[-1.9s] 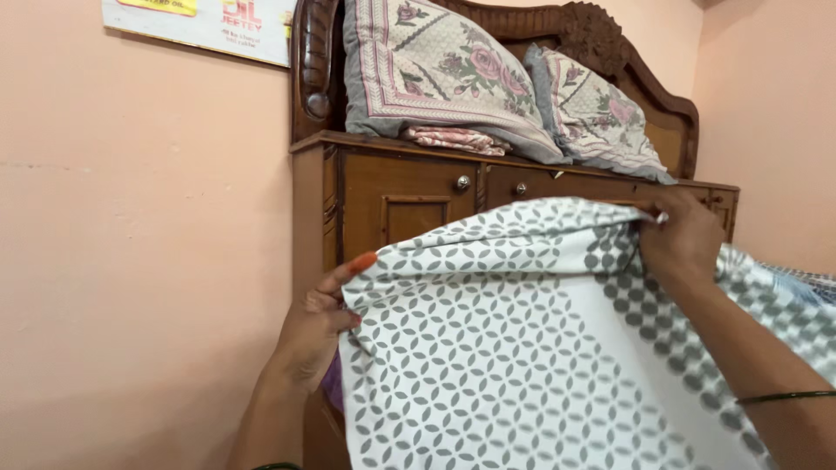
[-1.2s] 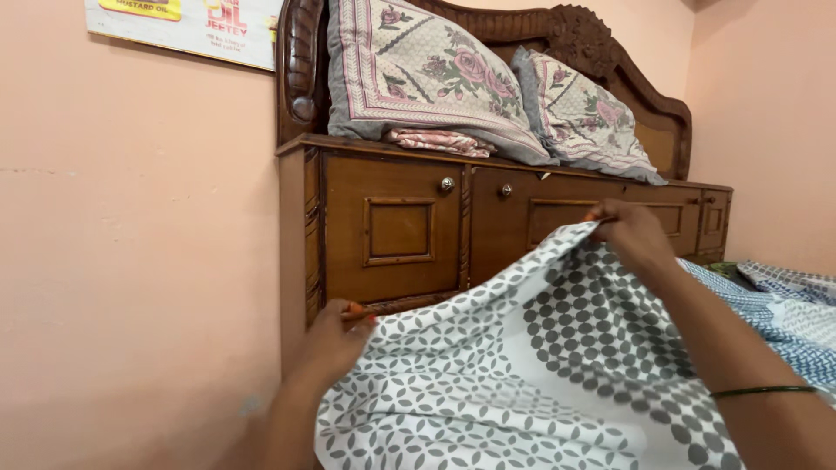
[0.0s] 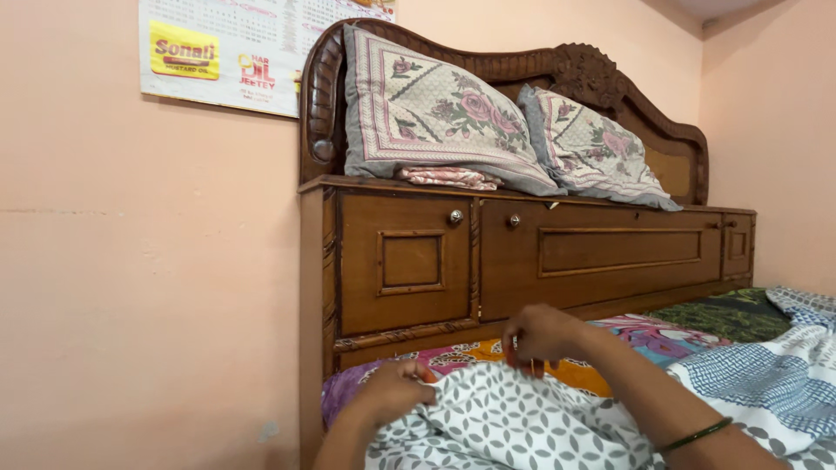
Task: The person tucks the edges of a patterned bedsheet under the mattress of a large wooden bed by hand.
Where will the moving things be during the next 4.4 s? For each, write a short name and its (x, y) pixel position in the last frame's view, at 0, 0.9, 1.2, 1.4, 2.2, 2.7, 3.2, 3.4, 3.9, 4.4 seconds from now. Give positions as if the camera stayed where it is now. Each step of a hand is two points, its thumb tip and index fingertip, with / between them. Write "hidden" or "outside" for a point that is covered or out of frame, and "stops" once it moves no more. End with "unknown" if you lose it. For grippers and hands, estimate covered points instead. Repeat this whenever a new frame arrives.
white and grey patterned bedsheet: (555, 420) (565, 405) (547, 378) (565, 397) (546, 386) (550, 370) (569, 419) (571, 423) (568, 420) (554, 388)
left hand: (439, 394)/(437, 384) (348, 306)/(323, 285) (344, 343)/(316, 347) (352, 345)/(318, 340) (323, 308)/(320, 296) (340, 322)/(334, 329) (322, 340)/(316, 327) (326, 355)/(325, 344) (350, 361)/(335, 330) (343, 312)/(325, 291)
right hand: (526, 353)/(515, 364) (611, 346)/(602, 341) (668, 293)/(660, 288) (628, 308)/(635, 314) (589, 294)/(584, 290) (610, 283)/(620, 252) (589, 381)/(584, 382) (561, 391)/(542, 375) (586, 332)/(584, 327) (620, 278)/(633, 247)

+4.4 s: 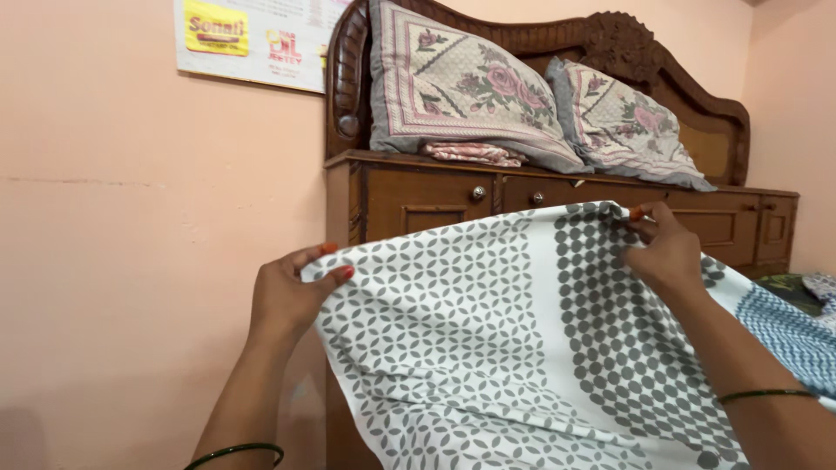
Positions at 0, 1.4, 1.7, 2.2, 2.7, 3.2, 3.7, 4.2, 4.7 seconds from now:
white and grey patterned bedsheet: (549, 346) (508, 291) (508, 315) (506, 335) (488, 339) (487, 331) (508, 347) (499, 336) (531, 325)
left hand: (352, 271)/(337, 252) (333, 208)/(341, 238) (349, 295)/(344, 309) (348, 316)/(351, 328) (350, 325)/(336, 329) (356, 325)/(331, 326) (360, 304)/(352, 284) (356, 268)/(357, 258) (365, 328)/(364, 320)
right hand: (622, 247)/(638, 216) (579, 207)/(575, 216) (546, 253)/(548, 255) (518, 287)/(529, 277) (513, 297)/(515, 289) (505, 316)/(513, 309) (486, 291)/(487, 285) (504, 235)/(504, 232) (532, 275)/(527, 268)

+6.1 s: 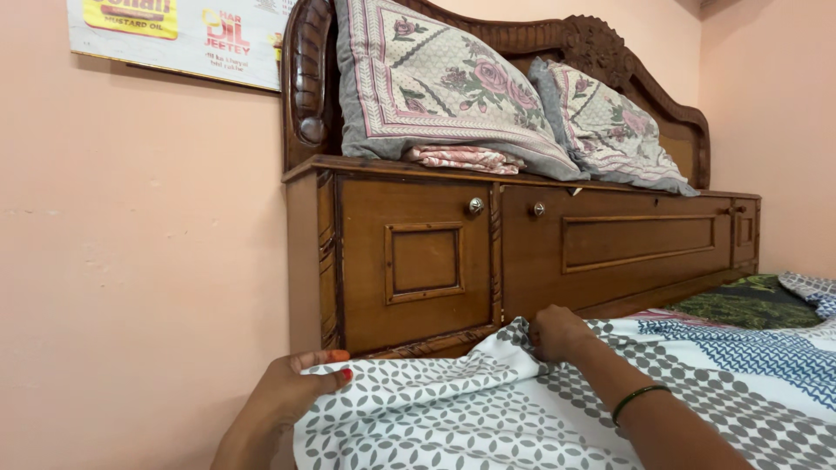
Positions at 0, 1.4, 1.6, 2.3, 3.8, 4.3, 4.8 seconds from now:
white and grey patterned bedsheet: (562, 407) (560, 402) (561, 405) (546, 397) (564, 407) (551, 369) (544, 363)
left hand: (348, 379)/(344, 364) (342, 378)/(340, 360) (342, 379)/(340, 360) (360, 309)/(347, 269) (317, 369)/(316, 362) (332, 379)/(321, 345) (306, 378)/(292, 367)
right hand: (540, 349)/(538, 346) (533, 348)/(527, 348) (535, 351)/(526, 350) (482, 321)/(481, 327) (591, 332)/(589, 328) (655, 252)/(659, 229) (624, 276)/(622, 271)

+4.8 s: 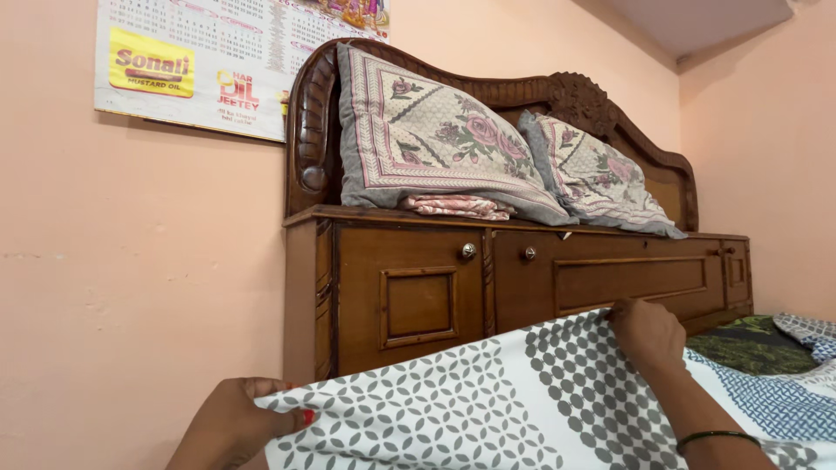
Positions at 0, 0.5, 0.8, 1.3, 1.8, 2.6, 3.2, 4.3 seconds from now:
white and grey patterned bedsheet: (542, 405) (545, 416) (550, 432) (556, 437) (553, 401) (550, 386) (547, 409) outside
left hand: (307, 421)/(293, 409) (313, 422)/(309, 403) (317, 422)/(317, 402) (315, 427)/(319, 405) (329, 408)/(313, 409) (293, 307)/(297, 312) (308, 412)/(296, 423) (381, 420)/(391, 413)
right hand: (618, 317)/(616, 311) (624, 346)/(620, 342) (604, 383)/(586, 371) (604, 392)/(595, 387) (637, 290)/(630, 283) (608, 261)/(622, 249) (552, 350)/(552, 339) (482, 382)/(502, 382)

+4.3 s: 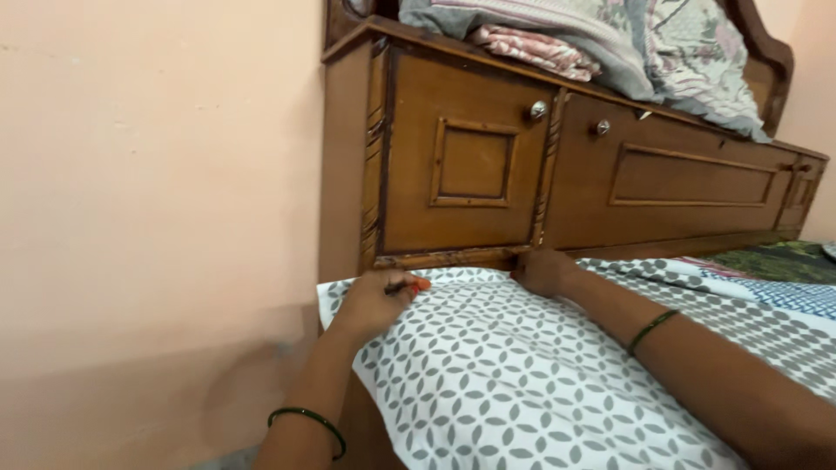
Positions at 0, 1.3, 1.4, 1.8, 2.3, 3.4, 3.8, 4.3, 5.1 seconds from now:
white and grey patterned bedsheet: (568, 366) (432, 312) (464, 318) (542, 337) (559, 326) (556, 377) (561, 368) (552, 346) (570, 339)
left hand: (412, 294)/(421, 289) (366, 300)/(365, 302) (354, 287)/(355, 293) (352, 291)/(337, 292) (342, 318)/(325, 312) (349, 348)/(339, 363) (329, 341)/(327, 349) (331, 329)/(312, 331) (321, 295)/(333, 294)
right hand: (508, 275)/(526, 277) (433, 293)/(444, 279) (414, 279)/(430, 273) (436, 382)/(443, 370) (440, 370)/(440, 369) (554, 292)/(555, 297) (573, 259)/(564, 255) (566, 274)/(558, 263) (568, 286)/(556, 270)

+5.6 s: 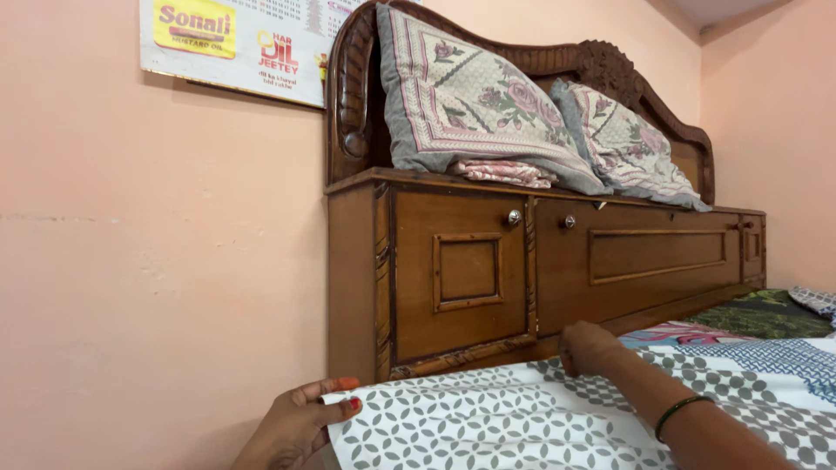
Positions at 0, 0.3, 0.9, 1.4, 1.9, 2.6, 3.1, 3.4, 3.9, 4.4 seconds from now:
white and grey patterned bedsheet: (581, 418) (592, 416) (591, 419) (591, 401) (606, 407) (602, 403) (646, 427) (792, 454) (740, 313) (546, 393)
left hand: (355, 404)/(355, 390) (362, 403)/(355, 381) (409, 406)/(397, 326) (395, 386)/(392, 316) (388, 411)/(399, 341) (387, 396)/(376, 370) (409, 404)/(356, 404) (550, 367)/(510, 374) (403, 152)/(427, 161) (345, 386)/(357, 399)
right hand: (578, 369)/(574, 368) (579, 361)/(577, 361) (529, 352)/(516, 341) (559, 347)/(533, 339) (578, 380)/(571, 368) (594, 321)/(588, 315) (645, 276)/(624, 267) (829, 208)/(793, 216) (768, 105)/(741, 114) (571, 318)/(570, 330)

